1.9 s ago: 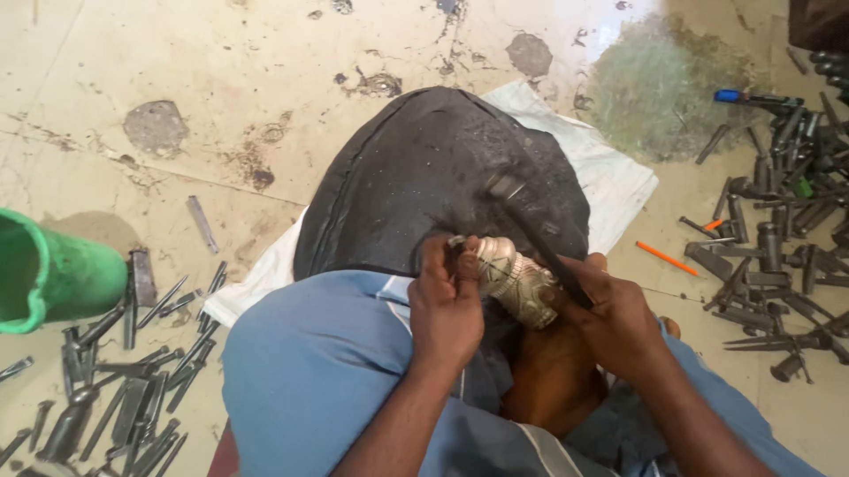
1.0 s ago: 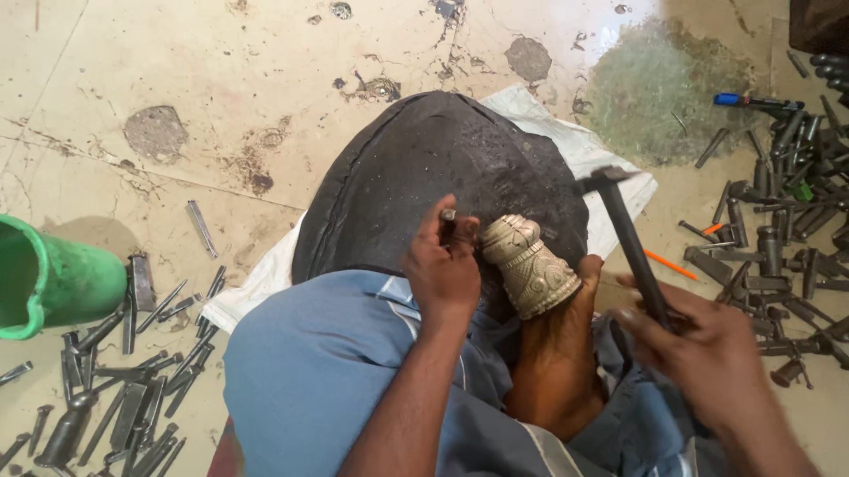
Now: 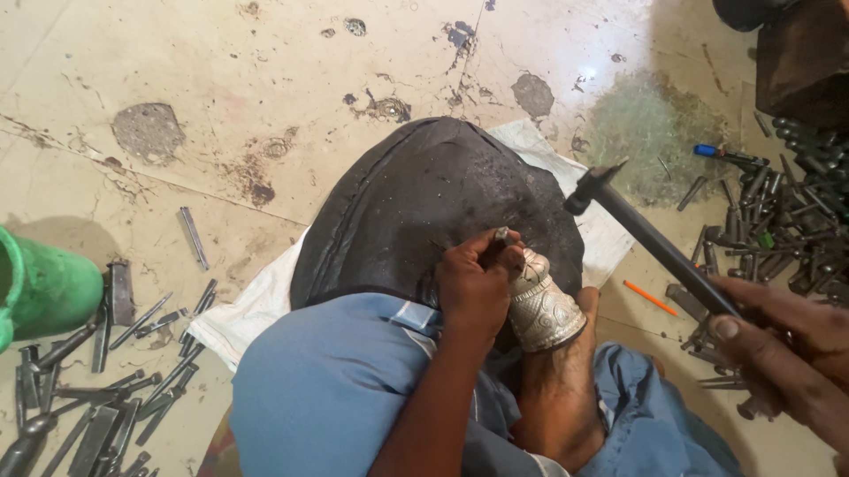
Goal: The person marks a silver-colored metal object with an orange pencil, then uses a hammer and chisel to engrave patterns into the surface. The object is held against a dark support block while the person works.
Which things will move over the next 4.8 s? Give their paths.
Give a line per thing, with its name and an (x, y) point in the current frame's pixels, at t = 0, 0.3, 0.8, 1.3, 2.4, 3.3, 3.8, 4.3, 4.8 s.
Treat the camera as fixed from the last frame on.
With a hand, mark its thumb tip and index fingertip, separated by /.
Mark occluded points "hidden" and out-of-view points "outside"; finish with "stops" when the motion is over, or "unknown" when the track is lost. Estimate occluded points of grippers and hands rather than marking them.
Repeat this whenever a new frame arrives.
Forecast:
black-handled hammer: (657, 244) (658, 209) hidden hidden hidden (621, 240) (590, 238) (609, 153) (606, 255)
small steel chisel: (497, 244) (499, 247) (511, 249) (512, 250) (515, 249) (508, 257) (512, 250) (512, 246) (513, 257)
right hand: (722, 319)/(716, 286) (726, 280)/(718, 224) (715, 236)/(691, 180) (684, 247)/(645, 201) (682, 266)/(634, 227) (712, 283)/(637, 239) (699, 287)/(636, 239) (696, 283)/(645, 218) (699, 332)/(673, 261)

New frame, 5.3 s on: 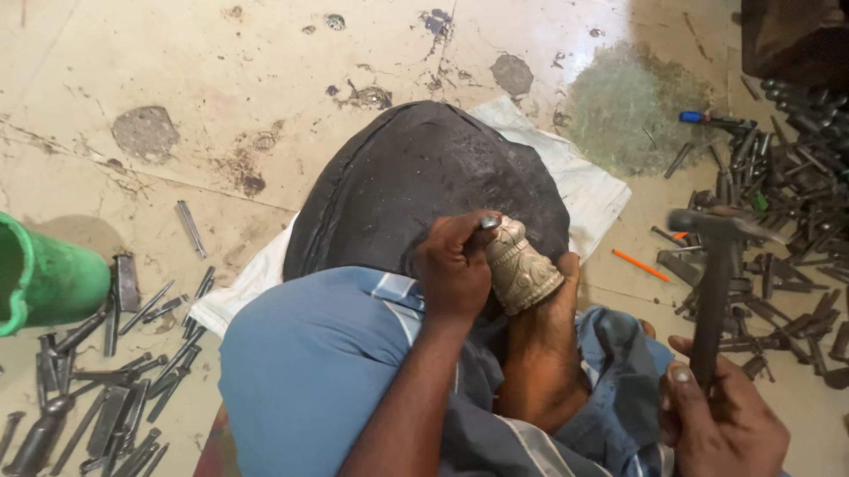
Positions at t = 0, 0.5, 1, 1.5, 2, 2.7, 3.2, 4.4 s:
black-handled hammer: (712, 298) (661, 298) (659, 284) (666, 287) (646, 285) (665, 282) (704, 307) (560, 314)
small steel chisel: (484, 229) (493, 226) (513, 205) (511, 212) (518, 222) (513, 219) (526, 225) (506, 222)
left hand: (488, 225)/(491, 213) (495, 228)/(495, 216) (511, 213)/(514, 196) (509, 217)/(512, 202) (500, 224)/(520, 210) (502, 224)/(512, 211) (502, 238)/(525, 218) (494, 230)/(505, 215)
right hand: (677, 359)/(679, 341) (656, 365)/(656, 320) (651, 359)/(663, 312) (653, 361)/(663, 315) (618, 360)/(643, 311) (656, 378)/(677, 336) (643, 374)/(671, 335) (544, 376)/(570, 332)

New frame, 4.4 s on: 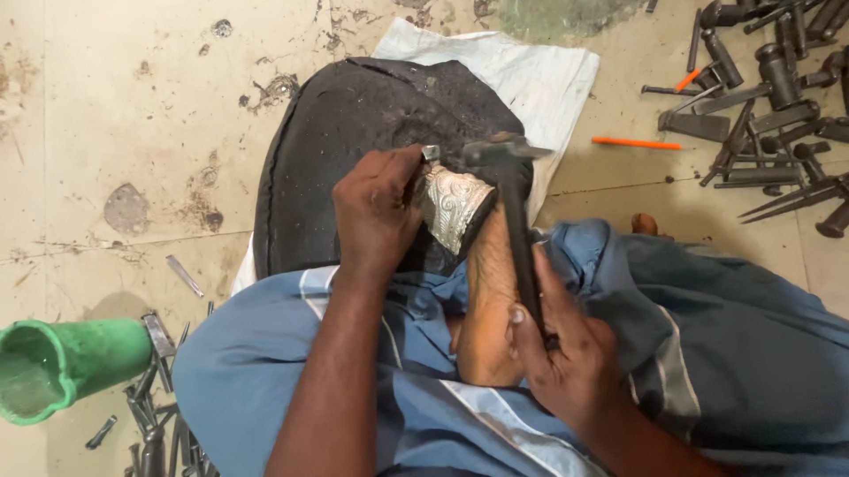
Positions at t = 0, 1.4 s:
black-handled hammer: (520, 238) (556, 213)
right hand: (520, 312)/(535, 255) (541, 300)/(578, 242)

